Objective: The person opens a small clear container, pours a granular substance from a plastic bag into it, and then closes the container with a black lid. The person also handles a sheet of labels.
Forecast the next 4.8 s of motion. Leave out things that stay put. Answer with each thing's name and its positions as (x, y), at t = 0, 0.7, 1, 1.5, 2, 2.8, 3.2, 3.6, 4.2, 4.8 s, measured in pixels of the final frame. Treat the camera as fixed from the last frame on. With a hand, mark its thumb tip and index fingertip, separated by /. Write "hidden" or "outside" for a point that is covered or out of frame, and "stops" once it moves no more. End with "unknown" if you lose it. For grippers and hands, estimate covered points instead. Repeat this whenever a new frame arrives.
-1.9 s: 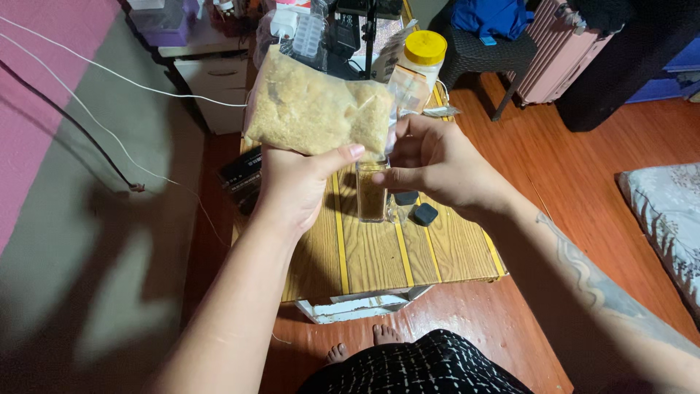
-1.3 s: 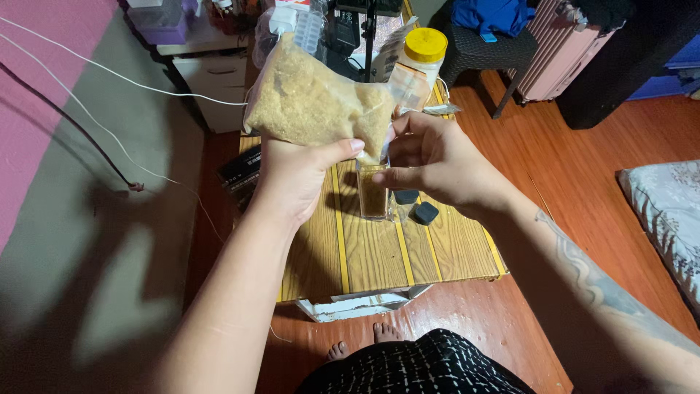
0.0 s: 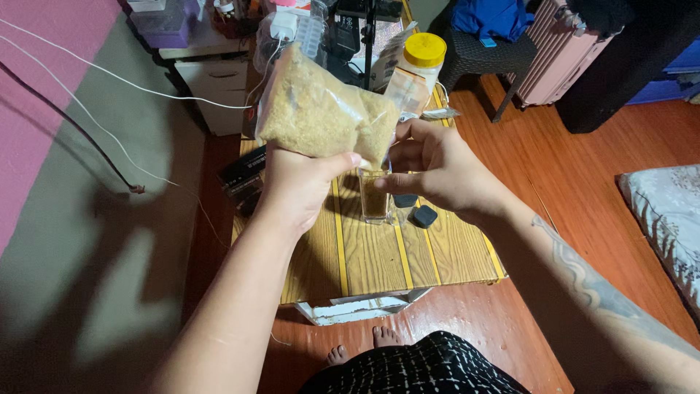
clear plastic bag of tan granules: (326, 113) (323, 168) (330, 187) (334, 192) (336, 188) stops
small clear square container: (375, 195) (360, 224) (359, 236) (361, 240) (358, 238) (359, 232) stops
left hand: (359, 156)/(338, 117) (347, 196)/(334, 170) (349, 214)/(334, 188) (353, 217)/(340, 193) (353, 214)/(342, 192) (348, 209)/(339, 185) (350, 209)/(343, 184) (350, 210)/(344, 184) (350, 214)/(341, 190) (347, 211)/(340, 183)
right hand: (383, 183)/(380, 147) (365, 221)/(363, 192) (364, 236)/(366, 210) (369, 238)/(369, 217) (366, 234)/(371, 220) (371, 213)/(371, 206) (374, 214)/(377, 202) stops

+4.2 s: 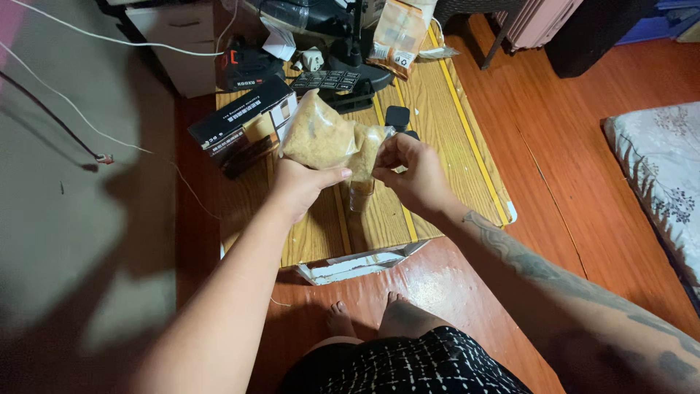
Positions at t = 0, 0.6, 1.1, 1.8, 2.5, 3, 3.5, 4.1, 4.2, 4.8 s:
right hand: (375, 174)/(377, 160) (375, 174)/(380, 162) (372, 177)/(379, 165) (374, 171)/(390, 153) (375, 171)/(373, 157) (376, 167)/(374, 159) (374, 163)/(372, 160) (371, 168)/(371, 154) (372, 168)/(373, 148) (373, 166)/(378, 149)

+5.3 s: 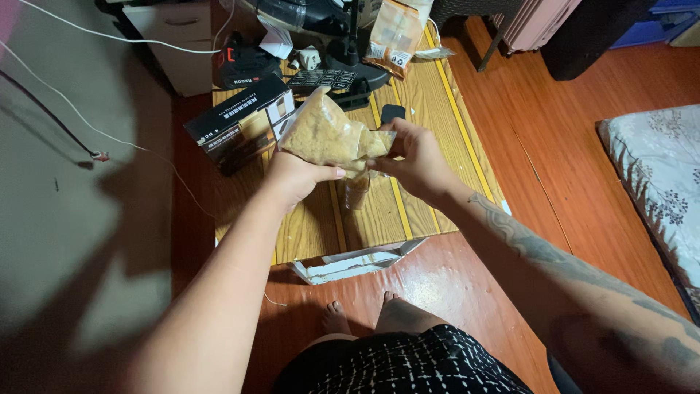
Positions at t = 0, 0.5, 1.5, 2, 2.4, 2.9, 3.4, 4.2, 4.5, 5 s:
clear plastic bag of tan granules: (330, 135) (329, 135) (326, 138) (316, 151) (315, 158) (315, 112) (317, 114) (328, 129) (315, 76) outside
small clear square container: (357, 192) (357, 192) (357, 192) (357, 192) (354, 198) (363, 170) (372, 195) (380, 177) (398, 143) (434, 76)
left hand: (344, 174)/(328, 135) (346, 174)/(329, 136) (336, 171)/(333, 146) (322, 171)/(322, 155) (322, 171)/(321, 164) (316, 134)/(319, 123) (312, 136)/(316, 128) (322, 145)/(327, 138) (314, 97)/(318, 85) (291, 17)/(307, 6)
right hand: (369, 164)/(373, 143) (367, 169)/(371, 141) (369, 168)/(369, 134) (364, 200)/(384, 161) (352, 204)/(369, 161) (362, 183)/(375, 150) (365, 206)/(378, 178) (371, 191)/(382, 160) (399, 146)/(400, 109) (426, 89)/(433, 36)

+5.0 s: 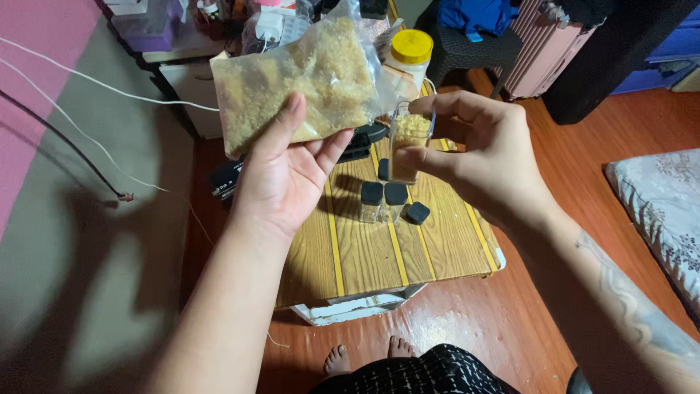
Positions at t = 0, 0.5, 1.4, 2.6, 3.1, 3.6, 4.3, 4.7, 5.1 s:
clear plastic bag of tan granules: (297, 85) (304, 49) (332, 34) (344, 114) (354, 122) (342, 154) (412, 77) (393, 70) (380, 70)
small clear square container: (409, 142) (423, 116) (445, 98) (383, 155) (389, 170) (378, 207) (345, 216) (337, 199) (323, 189)
left hand: (294, 100)/(310, 87) (292, 56)/(311, 43) (288, 23)/(324, 11) (310, 136)/(362, 115) (321, 143)/(375, 135) (316, 177)/(374, 170) (296, 191)/(339, 182) (285, 180)/(326, 171) (271, 175)/(313, 165)
right hand: (406, 150)/(412, 108) (420, 123)/(423, 71) (457, 96)/(452, 41) (378, 177)/(387, 128) (386, 65)/(398, 87) (352, 114)/(352, 122) (431, 29)/(428, 23) (398, 45)/(397, 39) (387, 50)/(382, 44)

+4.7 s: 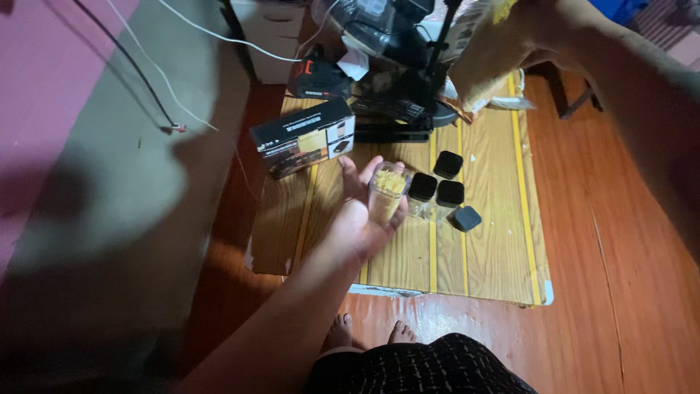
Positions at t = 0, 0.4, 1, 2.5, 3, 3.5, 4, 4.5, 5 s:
clear plastic bag of tan granules: (489, 53) (471, 46) (458, 48) (472, 79) (470, 102) (470, 113) (465, 107) (463, 104) (477, 104)
small clear square container: (386, 194) (376, 180) (381, 174) (388, 176) (388, 180) (388, 183) (383, 185) (390, 185) (403, 176)
left hand: (336, 160)/(381, 156) (323, 151)/(369, 146) (330, 145)/(370, 144) (339, 145)/(384, 141) (337, 148)/(387, 146) (340, 151)/(389, 152) (331, 155)/(379, 150) (340, 155)/(388, 151) (361, 142)/(404, 145)
right hand: (506, 24)/(506, 14) (488, 24)/(484, 14) (475, 28)/(464, 29) (500, 50)/(494, 48) (493, 73)/(488, 79) (492, 88)/(487, 95) (488, 97)/(474, 79) (480, 81)/(486, 71) (489, 85)/(498, 60)

